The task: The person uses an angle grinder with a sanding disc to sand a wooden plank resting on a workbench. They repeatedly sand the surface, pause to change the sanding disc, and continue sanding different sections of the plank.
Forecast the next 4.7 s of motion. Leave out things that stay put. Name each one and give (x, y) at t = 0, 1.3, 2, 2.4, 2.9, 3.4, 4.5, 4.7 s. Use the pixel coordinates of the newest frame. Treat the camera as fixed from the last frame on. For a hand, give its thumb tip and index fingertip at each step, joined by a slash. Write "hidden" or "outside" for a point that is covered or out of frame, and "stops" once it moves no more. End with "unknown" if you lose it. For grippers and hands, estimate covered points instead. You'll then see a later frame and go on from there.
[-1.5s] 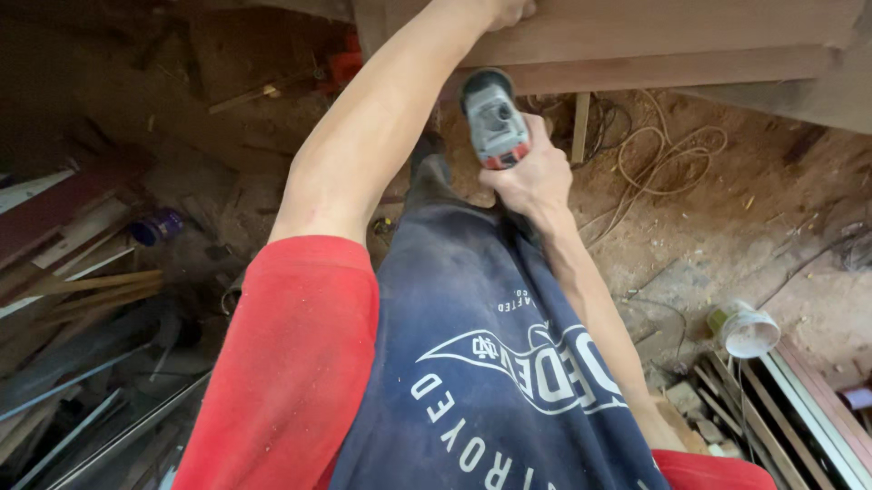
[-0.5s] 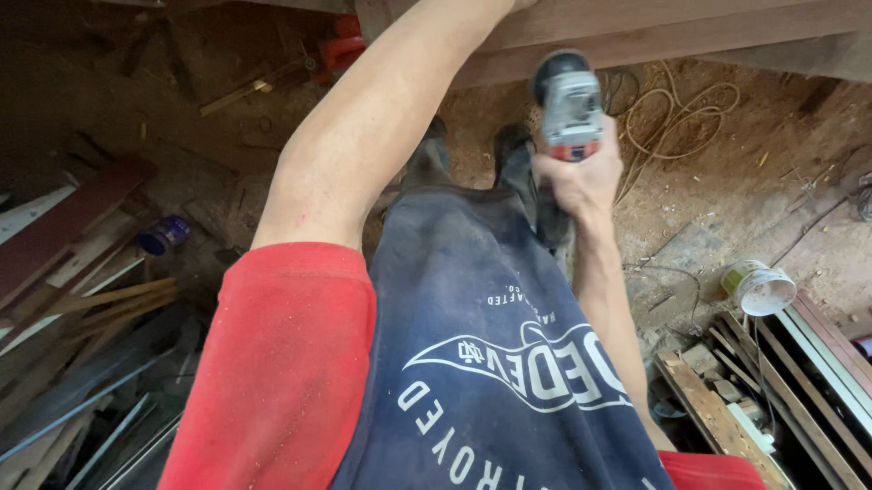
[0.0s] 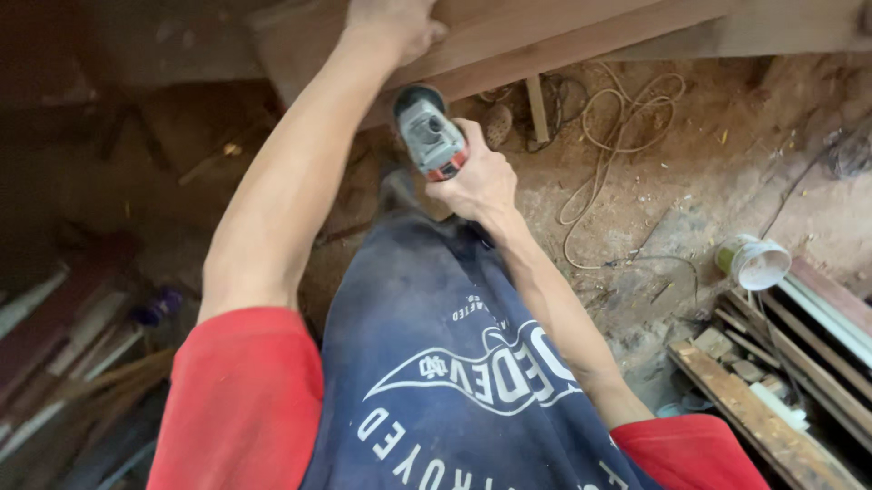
grey and red angle grinder: (439, 150) (674, 84) (584, 160) (493, 196) (507, 167) (517, 157) (509, 172) (529, 157)
bevelled wooden panel: (497, 27) outside (321, 64) (417, 104) (423, 113) (424, 115) (428, 114) (430, 112)
left hand: (443, 34)/(429, 2) (418, 26)/(391, 64) (393, 91)/(322, 113) (399, 77)/(360, 88) (406, 87)/(366, 96) (407, 88)/(367, 96) (409, 87)/(378, 99) (409, 87)/(377, 98)
right hand: (430, 184)/(455, 122) (660, 99)/(673, 64) (568, 183)/(575, 145) (495, 230)/(495, 168) (498, 202)/(506, 151) (507, 194)/(515, 142) (508, 195)/(519, 145) (509, 193)/(524, 143)

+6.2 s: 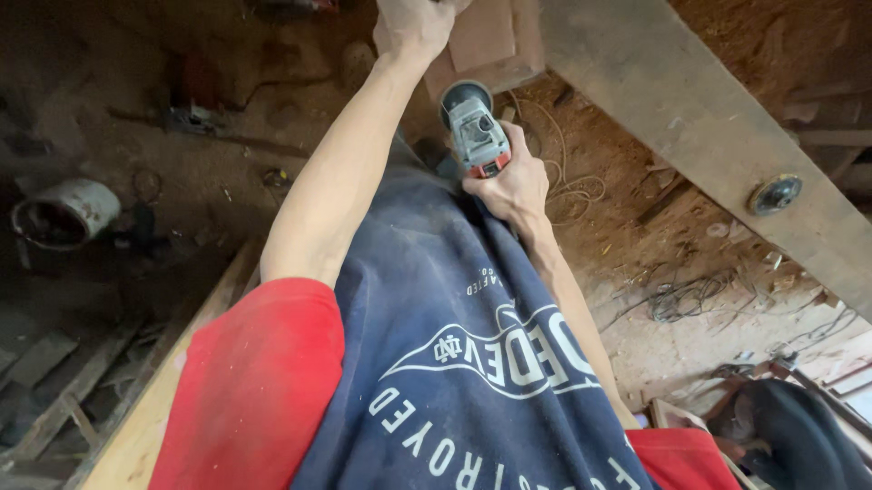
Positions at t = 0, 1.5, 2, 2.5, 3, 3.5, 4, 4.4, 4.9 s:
grey and red angle grinder: (482, 152) (530, 137) (546, 137) (553, 145) (612, 196) (630, 217) (616, 160) (538, 14) (593, 107)
bevelled wooden panel: (481, 30) (499, 14) (498, 19) outside outside outside outside (635, 28) outside
left hand: outside outside outside outside outside (558, 91)/(497, 61) (448, 7)/outside outside outside
right hand: (471, 179)/(503, 123) (505, 167)/(543, 120) (514, 165)/(554, 119) (531, 170)/(568, 127) (590, 199)/(610, 175) (618, 215)/(637, 198) (598, 159)/(624, 150) (508, 33)/(557, 15) (567, 102)/(600, 91)

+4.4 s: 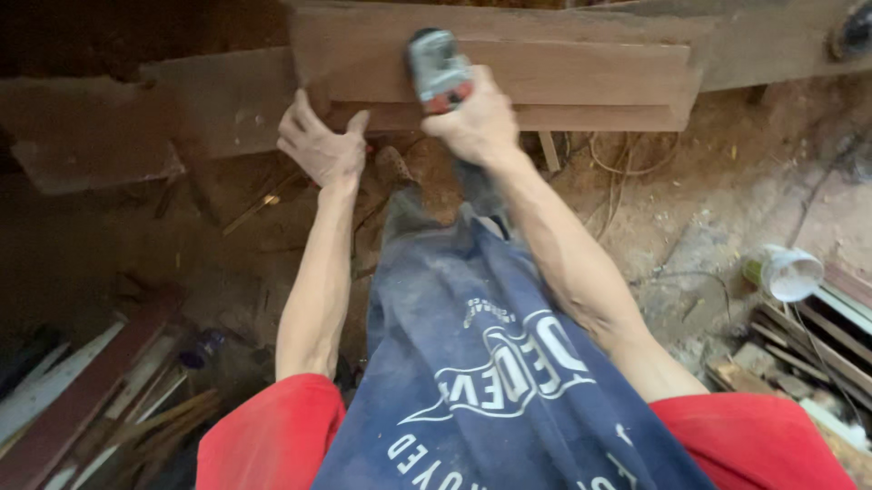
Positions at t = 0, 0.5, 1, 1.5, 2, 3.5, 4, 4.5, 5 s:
grey and red angle grinder: (447, 95) (541, 108) (381, 76) (414, 102) (554, 106) (512, 131) (510, 130) (553, 110) (523, 102)
bevelled wooden panel: (501, 68) (479, 50) (475, 79) stops
yellow-rimmed sanding disc pad: (854, 34) (854, 34) (854, 34) (854, 34) (854, 34) (854, 34) (854, 34) (854, 34) (827, 47)
left hand: (361, 119)/(296, 92) (342, 118)/(304, 99) (315, 103)/(300, 85) (446, 93)/(444, 65) (602, 122)/(603, 99) (499, 160)/(495, 121) (500, 140)/(494, 106) (555, 121)/(538, 96) (526, 105)/(502, 89)
right hand: (433, 125)/(464, 81) (517, 126)/(544, 95) (375, 102)/(399, 64) (414, 111)/(431, 90) (540, 117)/(556, 88) (504, 130)/(492, 105) (515, 192)/(546, 115) (603, 179)/(609, 142) (810, 62)/(807, 32)

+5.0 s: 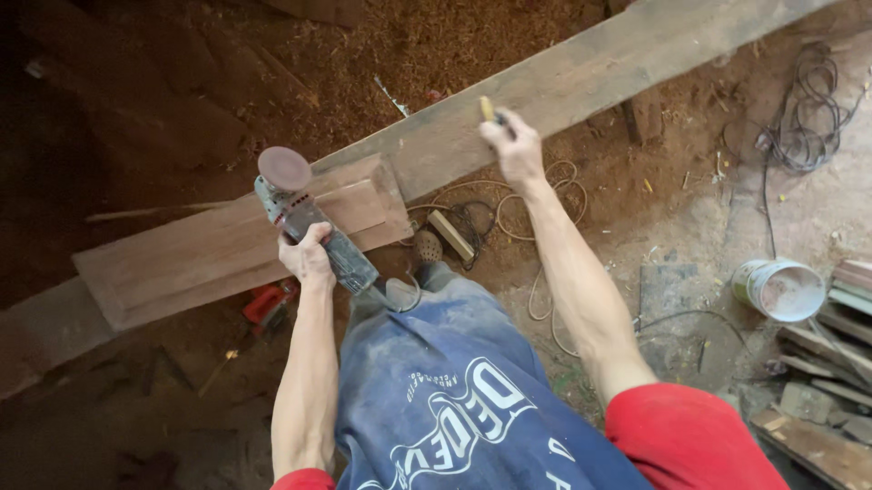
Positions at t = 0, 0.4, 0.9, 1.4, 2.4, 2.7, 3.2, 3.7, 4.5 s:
grey and red angle grinder: (308, 225) (314, 211) (327, 195) (329, 195) (331, 203) (333, 201) (314, 197) stops
yellow-rimmed sanding disc pad: (493, 116) (435, 159) (415, 177) (404, 194) (374, 211) (378, 211) (362, 216) (355, 226) (350, 228)
left hand: (323, 223)/(305, 217) (335, 209)/(304, 205) (353, 195)/(300, 198) (356, 191)/(304, 197) (367, 197)/(313, 203) (366, 200)/(318, 203) (327, 220)/(348, 202) (320, 226)/(339, 203) (336, 222)/(356, 202)
right hand: (484, 130)/(492, 107) (480, 147)/(424, 149) (459, 168)/(399, 171) (429, 171)/(394, 178) (387, 200)/(367, 195) (388, 201)/(368, 200) (372, 212)/(375, 187) (360, 222)/(364, 201) (337, 266)/(356, 203)

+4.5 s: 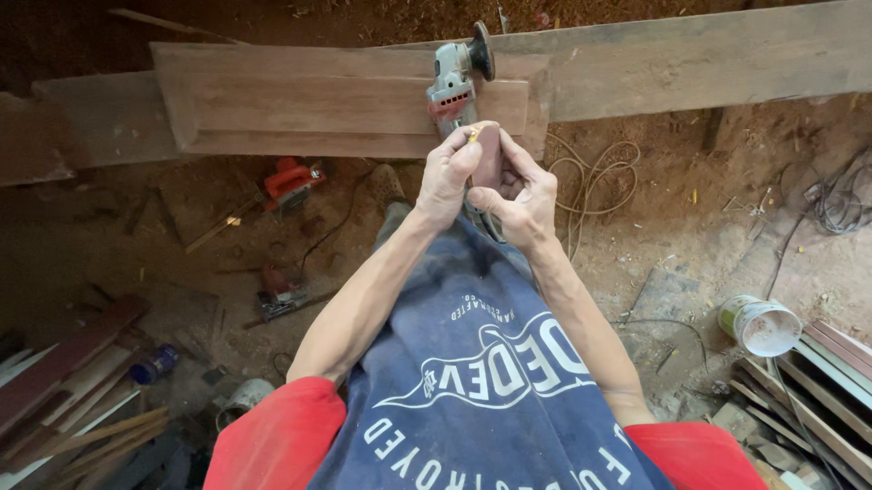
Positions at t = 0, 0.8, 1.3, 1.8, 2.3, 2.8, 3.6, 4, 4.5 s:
yellow-rimmed sanding disc pad: (485, 157) (475, 156) (480, 167) (477, 155) (492, 154) (484, 154) (484, 159) (495, 155) (510, 152)
left hand: (474, 145)/(491, 128) (452, 140)/(463, 117) (457, 144)/(465, 128) (455, 135)/(470, 120) (479, 156)/(473, 123) (481, 152)/(476, 127) (488, 151)/(476, 127) (504, 151)/(485, 125) (510, 158)/(497, 138)
right hand: (469, 196)/(497, 130) (499, 160)/(504, 123) (498, 153)/(503, 133) (480, 193)/(512, 140) (509, 171)/(507, 129) (491, 179)/(501, 137) (516, 170)/(509, 155) (527, 161)/(520, 151) (537, 164)/(535, 141)

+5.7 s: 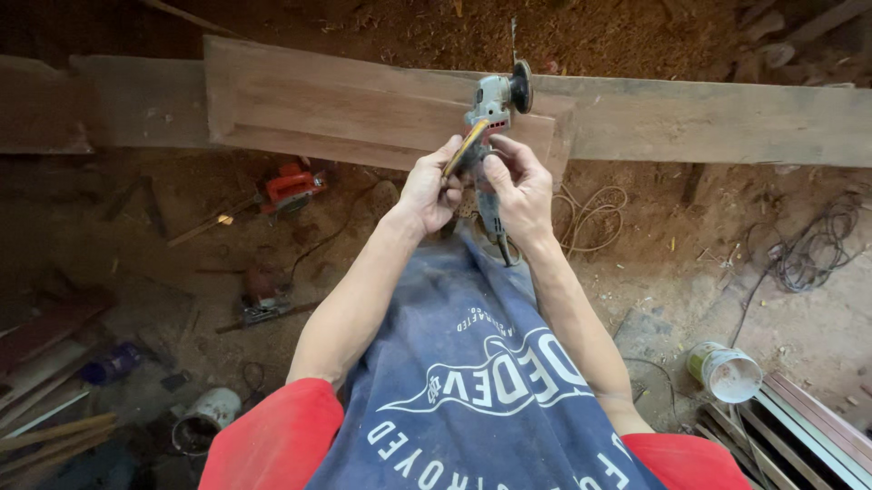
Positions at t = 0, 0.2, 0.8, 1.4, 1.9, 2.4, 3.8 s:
grey and red angle grinder: (488, 143) (497, 142) (530, 137) (320, 186) (318, 200) (296, 212) (287, 211)
yellow-rimmed sanding disc pad: (465, 150) (445, 133) (433, 117) stops
left hand: (451, 137)/(469, 147) (425, 117)/(423, 118) (409, 118)/(391, 114) (330, 163)/(289, 121) (354, 194)/(303, 139) (334, 202)/(283, 153) (314, 193)/(273, 158)
right hand: (489, 161)/(493, 140) (493, 162)/(530, 130) (505, 163)/(540, 130) (397, 145)/(398, 102) (339, 121)/(337, 68) (320, 144)/(327, 113) (327, 180)/(332, 141)

